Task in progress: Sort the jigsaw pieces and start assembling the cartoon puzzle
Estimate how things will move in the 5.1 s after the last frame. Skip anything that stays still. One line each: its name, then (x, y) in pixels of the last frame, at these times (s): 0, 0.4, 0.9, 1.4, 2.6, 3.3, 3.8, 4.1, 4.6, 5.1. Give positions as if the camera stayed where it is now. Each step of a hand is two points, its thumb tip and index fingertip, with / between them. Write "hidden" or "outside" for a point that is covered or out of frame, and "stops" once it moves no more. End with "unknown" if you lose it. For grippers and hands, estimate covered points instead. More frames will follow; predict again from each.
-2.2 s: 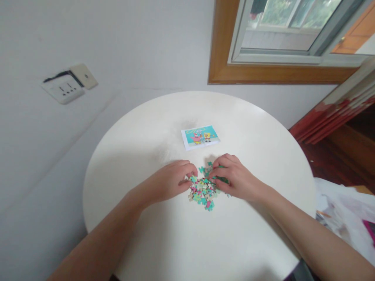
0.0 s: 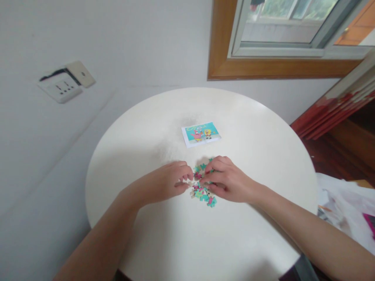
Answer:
pile of colorful jigsaw pieces: (203, 185) (203, 184) (205, 183) (206, 182) (204, 183) (204, 184) (205, 182) (210, 180) stops
left hand: (185, 183)/(189, 184) (185, 183)/(187, 185) (188, 180)/(187, 185) (188, 180)/(187, 185) (188, 181)/(187, 185) (187, 183)/(190, 185) (188, 196)/(191, 191) (188, 195)/(191, 192) (188, 190)/(189, 189) (190, 190)/(188, 190)
right hand: (206, 187)/(199, 184) (205, 189)/(203, 187) (215, 185)/(208, 182) (216, 187)/(214, 189) (207, 190)/(203, 188) (207, 190)/(203, 190) (208, 196)/(200, 194) (199, 203)/(195, 195) (197, 196)/(199, 189) (199, 191)/(198, 190)

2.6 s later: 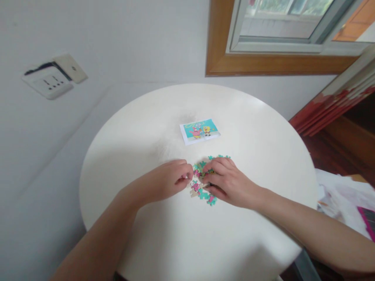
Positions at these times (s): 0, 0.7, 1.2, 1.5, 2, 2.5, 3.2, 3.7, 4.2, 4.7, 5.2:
left hand: (187, 179)/(186, 184) (187, 181)/(189, 183) (188, 194)/(190, 189) (187, 193)/(191, 191) (188, 189)/(188, 188) (190, 189)/(187, 188) (184, 172)/(179, 178) (183, 179)/(177, 179) (181, 186)/(184, 183) (186, 184)/(184, 186) (184, 186)/(187, 182)
right hand: (207, 188)/(203, 186) (207, 188)/(203, 188) (208, 194)/(200, 193) (199, 201)/(194, 193) (197, 194)/(198, 187) (199, 189)/(198, 188) (213, 179)/(206, 178) (213, 181)/(205, 174) (211, 179)/(209, 178) (214, 177)/(211, 176) (214, 172)/(212, 173)

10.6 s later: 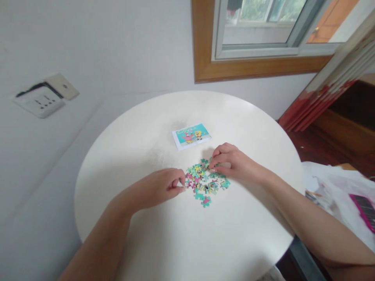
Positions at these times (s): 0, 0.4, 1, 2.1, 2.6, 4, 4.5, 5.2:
left hand: (182, 187)/(181, 187) (182, 187)/(180, 188) (181, 188)/(180, 189) (199, 177)/(202, 177) (197, 171)/(196, 179) (183, 167)/(195, 164) (182, 166)/(191, 166) (178, 188)/(180, 189)
right hand: (213, 171)/(210, 172) (221, 180)/(215, 182) (217, 171)/(212, 172) (207, 172)/(206, 175) (206, 176)/(202, 175) (215, 168)/(212, 170) (215, 167)/(211, 167) (216, 173)/(212, 174)

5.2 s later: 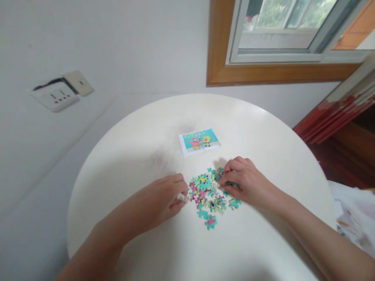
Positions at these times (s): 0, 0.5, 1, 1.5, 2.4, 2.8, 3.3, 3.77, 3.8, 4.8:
jigsaw piece with beige back: (185, 200) (184, 202) (185, 197) (187, 185) hidden hidden hidden hidden hidden hidden
left hand: (180, 200)/(182, 202) (178, 203)/(177, 206) (177, 199)/(176, 205) (179, 187)/(181, 190) (186, 180)/(197, 174) (184, 184)/(198, 190) (190, 185)/(202, 183) (195, 185)/(202, 186) (195, 185)/(202, 186) (185, 178)/(185, 180)
right hand: (224, 187)/(220, 188) (223, 183)/(224, 184) (215, 204)/(208, 207) (225, 185)/(216, 188) (229, 176)/(215, 175) (228, 178)/(212, 173) (225, 186)/(211, 186) (224, 189)/(208, 186) (223, 189)/(208, 185) (220, 190)/(207, 185)

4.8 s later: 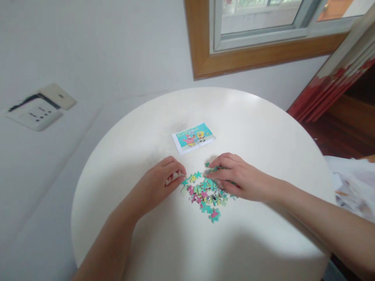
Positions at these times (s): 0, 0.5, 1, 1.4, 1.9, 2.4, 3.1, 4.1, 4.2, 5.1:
left hand: (184, 176)/(184, 178) (186, 184)/(190, 184) (191, 197)/(196, 194) (190, 199)/(194, 196) (186, 191)/(190, 189) (186, 188)/(188, 191) (195, 198)/(202, 197) (192, 192)/(203, 190) (193, 191)/(203, 190) (189, 188)/(199, 188)
right hand: (220, 182)/(206, 180) (219, 187)/(205, 183) (220, 186)/(205, 182) (222, 186)/(206, 184) (223, 186)/(209, 189) (227, 181)/(218, 189) (217, 194)/(209, 187) (229, 144)/(227, 145) (228, 146)/(225, 147) (229, 150)/(221, 147)

